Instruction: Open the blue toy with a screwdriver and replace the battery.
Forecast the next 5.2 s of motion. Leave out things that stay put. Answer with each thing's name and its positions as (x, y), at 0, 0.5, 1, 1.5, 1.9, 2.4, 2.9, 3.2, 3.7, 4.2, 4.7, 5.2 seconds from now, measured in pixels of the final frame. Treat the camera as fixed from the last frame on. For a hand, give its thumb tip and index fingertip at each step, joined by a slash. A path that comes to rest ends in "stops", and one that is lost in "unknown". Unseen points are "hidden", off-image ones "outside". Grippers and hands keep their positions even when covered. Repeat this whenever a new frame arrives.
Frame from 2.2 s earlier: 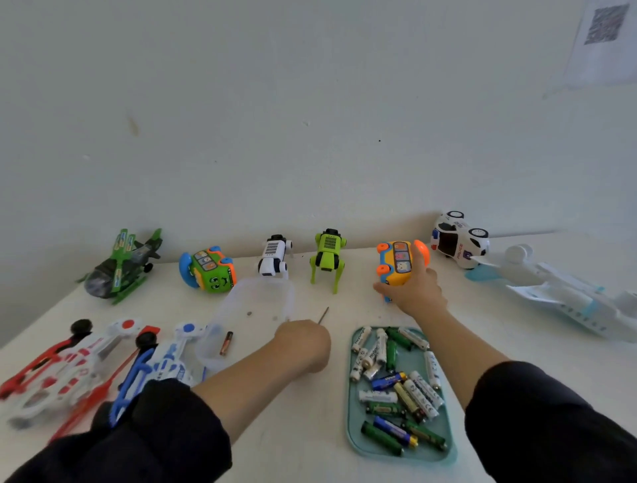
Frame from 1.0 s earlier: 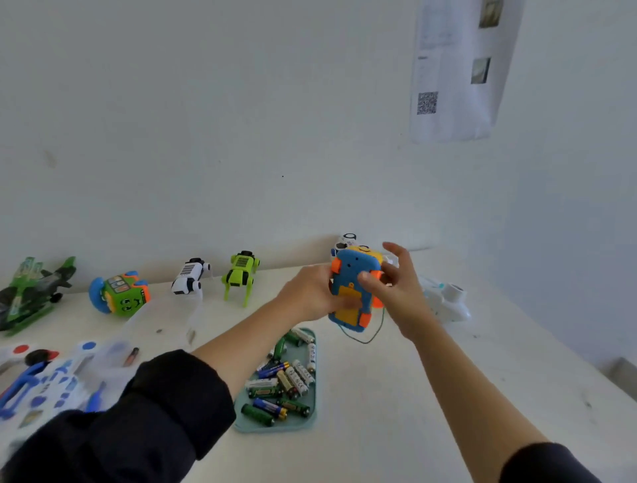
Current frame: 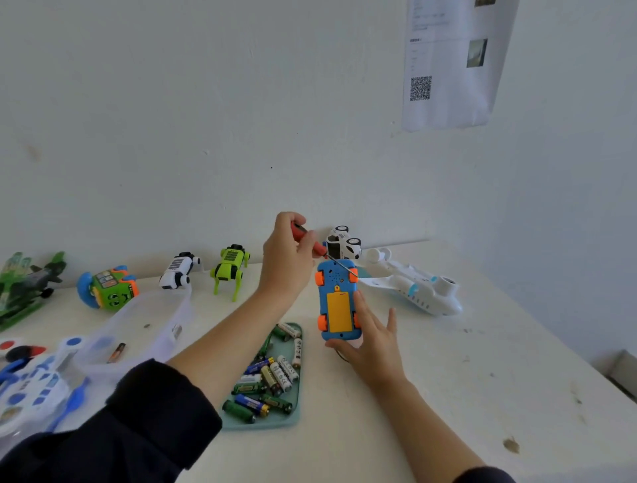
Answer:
blue and yellow toy phone car: (338, 299) (340, 300) (339, 300) (339, 300) (341, 299) (332, 304) (336, 300) (338, 298) (338, 298) (336, 298) (334, 288) (325, 299)
red-handled screwdriver: (317, 247) (311, 249) (316, 254) (328, 243) (310, 271) (226, 299) (304, 265) (317, 272) (326, 249) (294, 256) (339, 307) (199, 303)
yellow battery cover: (339, 311) (340, 311) (341, 313) (331, 311) (324, 292) (209, 350) stops
black and silver battery: hidden hidden hidden hidden (338, 314) (329, 317) (330, 312) (331, 311) (332, 312) (332, 310) (326, 311) (320, 312)
left hand: (309, 229)/(306, 222) (319, 246)/(317, 230) (304, 222)/(296, 203) (327, 243)/(335, 228) (322, 280)/(319, 277) (221, 311)/(214, 308) (317, 262)/(308, 248) (333, 277)/(319, 261) (335, 252)/(324, 241) (283, 242)/(279, 239) (343, 316)/(333, 304) (191, 315)/(185, 314)
right hand: (322, 339)/(354, 284) (325, 342)/(353, 289) (326, 348)/(345, 292) (325, 342)/(350, 288) (329, 345)/(353, 291) (328, 344)/(344, 294) (326, 342)/(345, 295) (327, 343)/(347, 297) (327, 337)/(348, 294) (325, 337)/(346, 294) (329, 341)/(343, 295) (322, 344)/(337, 296)

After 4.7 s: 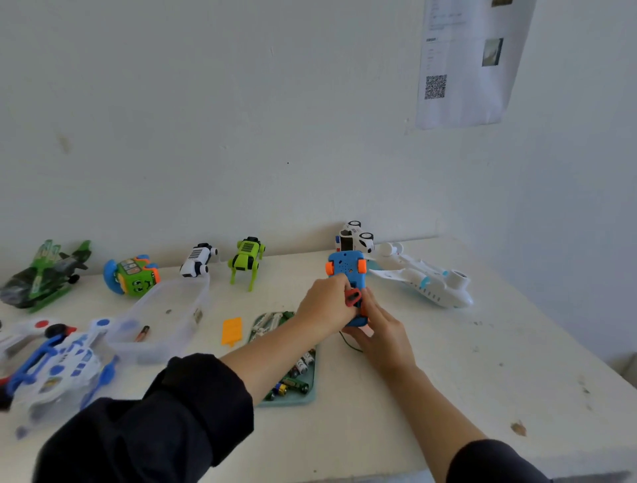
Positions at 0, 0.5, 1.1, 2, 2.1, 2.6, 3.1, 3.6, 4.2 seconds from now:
blue and yellow toy phone car: (347, 279) (339, 289) (333, 290) (334, 287) (334, 287) (338, 286) (344, 284) (343, 283) (348, 281)
red-handled screwdriver: (352, 297) (218, 290) (223, 322) (269, 297) (270, 296) (282, 292) (289, 297) (296, 302) (313, 308)
black and silver battery: (336, 298) (325, 299) (311, 300) (310, 294) (311, 296) (316, 294) (319, 291) (314, 318) (319, 357)
left hand: (356, 305)/(347, 294) (212, 301)/(207, 299) (217, 343)/(212, 331) (286, 300)/(279, 298) (286, 300)/(280, 297) (291, 293)/(294, 299) (277, 343)/(294, 326) (311, 312)/(306, 307) (336, 344)/(323, 316)
right hand: (342, 329)/(356, 285) (335, 331)/(351, 286) (326, 328)/(340, 301) (331, 322)/(339, 285) (334, 324)/(335, 288) (335, 330)/(333, 314) (341, 320)/(335, 310) (339, 325)/(336, 316) (349, 316)/(348, 306)

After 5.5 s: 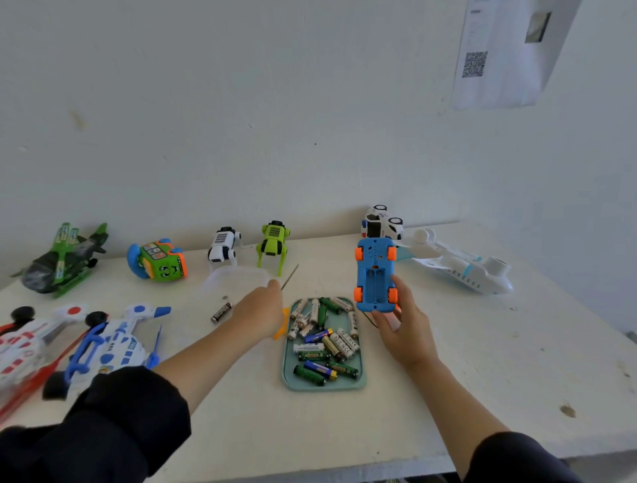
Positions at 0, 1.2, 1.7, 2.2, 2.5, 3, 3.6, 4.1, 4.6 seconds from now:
red-handled screwdriver: (283, 286) (277, 317) stops
blue and yellow battery: (320, 369) hidden hidden (383, 279) (387, 284) (387, 285) (386, 287) (386, 286) (391, 284)
blue and yellow battery: (317, 336) hidden hidden hidden hidden hidden hidden (338, 309) (353, 297)
left hand: (267, 304)/(270, 297) (334, 363)/(339, 349) (321, 321)/(332, 310) (371, 270)/(371, 266) (382, 272)/(380, 269) (378, 282)/(386, 266) (318, 327)/(315, 331) (338, 313)/(332, 308) (390, 269)/(381, 274)

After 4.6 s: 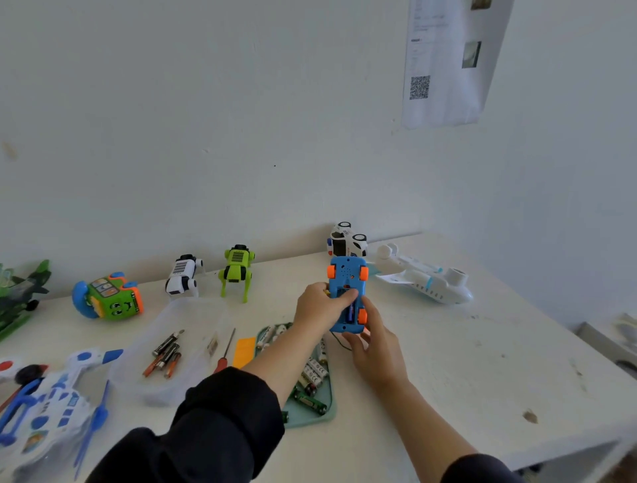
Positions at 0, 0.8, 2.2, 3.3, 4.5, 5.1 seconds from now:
yellow battery cover: (244, 352) (244, 352) (244, 352) hidden (345, 300) (345, 300)
blue and yellow battery: (317, 322) (338, 301) (345, 299) (339, 304) hidden hidden
left hand: (355, 289)/(347, 295) (341, 297)/(341, 287) (315, 302)/(307, 288) (254, 358)/(243, 357) (344, 290)/(352, 281) (341, 290)/(349, 281)

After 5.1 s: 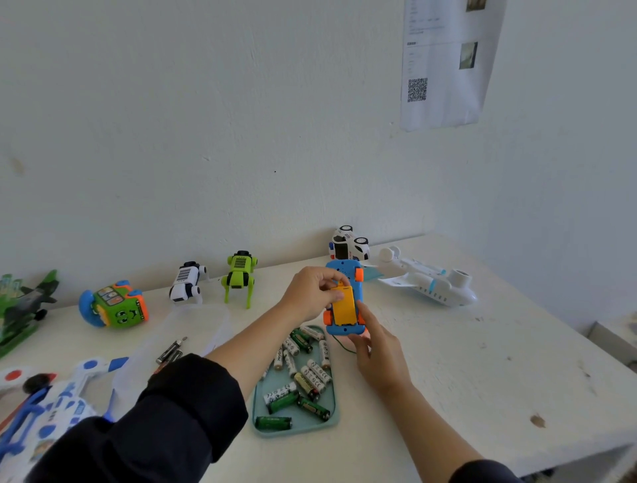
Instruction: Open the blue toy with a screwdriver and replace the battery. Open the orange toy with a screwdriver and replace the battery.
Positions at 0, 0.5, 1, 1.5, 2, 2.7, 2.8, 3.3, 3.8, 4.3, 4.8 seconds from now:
blue and yellow toy phone car: (344, 296) (344, 298) (341, 298) (350, 295) (353, 315) (299, 264) (297, 270) (285, 257) (284, 265) stops
orange and green toy phone car: (113, 306) (113, 306) (113, 306) (113, 306) (113, 306) (113, 306) (113, 306) (113, 306) (113, 306) (109, 299) (134, 244)
left hand: (342, 294)/(350, 285) (344, 296)/(352, 289) (340, 294)/(343, 274) (345, 306)/(347, 282) (339, 328)/(351, 283) (305, 271)/(287, 277) (305, 278)/(284, 281) (303, 263)/(281, 272) (149, 245)/(155, 257) (151, 297)/(111, 296) (131, 255)/(117, 261)
right hand: (350, 334)/(353, 300) (351, 337)/(353, 299) (349, 338)/(349, 301) (355, 333)/(357, 303) (352, 308)/(353, 291) (347, 279)/(345, 275) (341, 302)/(346, 290) (335, 308)/(346, 287) (321, 297)/(342, 292) (287, 311)/(318, 287) (287, 307)/(317, 294)

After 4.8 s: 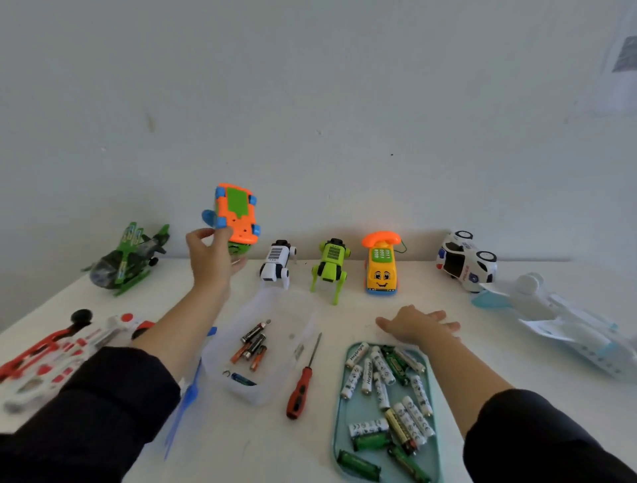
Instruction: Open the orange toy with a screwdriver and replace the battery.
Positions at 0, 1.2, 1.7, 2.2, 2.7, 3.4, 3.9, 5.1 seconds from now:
red-handled screwdriver: (304, 379) (304, 379) (304, 379) (304, 379) (304, 379) (304, 379) (304, 379) (465, 348)
orange and green toy phone car: (234, 216) (567, 375) (521, 377) (514, 377) (519, 381) (486, 370) (489, 378) (486, 364)
green battery cover: (237, 202) (574, 348) (522, 397) (518, 405) (524, 411) (419, 375) (354, 353) (354, 353)
left hand: (230, 229)/(217, 232) (513, 378)/(495, 343) (527, 365)/(484, 368) (516, 391)/(514, 347) (522, 393)/(525, 356) (383, 311)/(390, 314) (325, 326)/(325, 335) (483, 336)/(466, 325)
right hand: (377, 315)/(413, 307) outside/(570, 364) (515, 389)/(546, 350) (475, 421)/(543, 374) (481, 423)/(550, 383) (451, 410)/(526, 359) (458, 412)/(538, 379) (462, 416)/(512, 366)

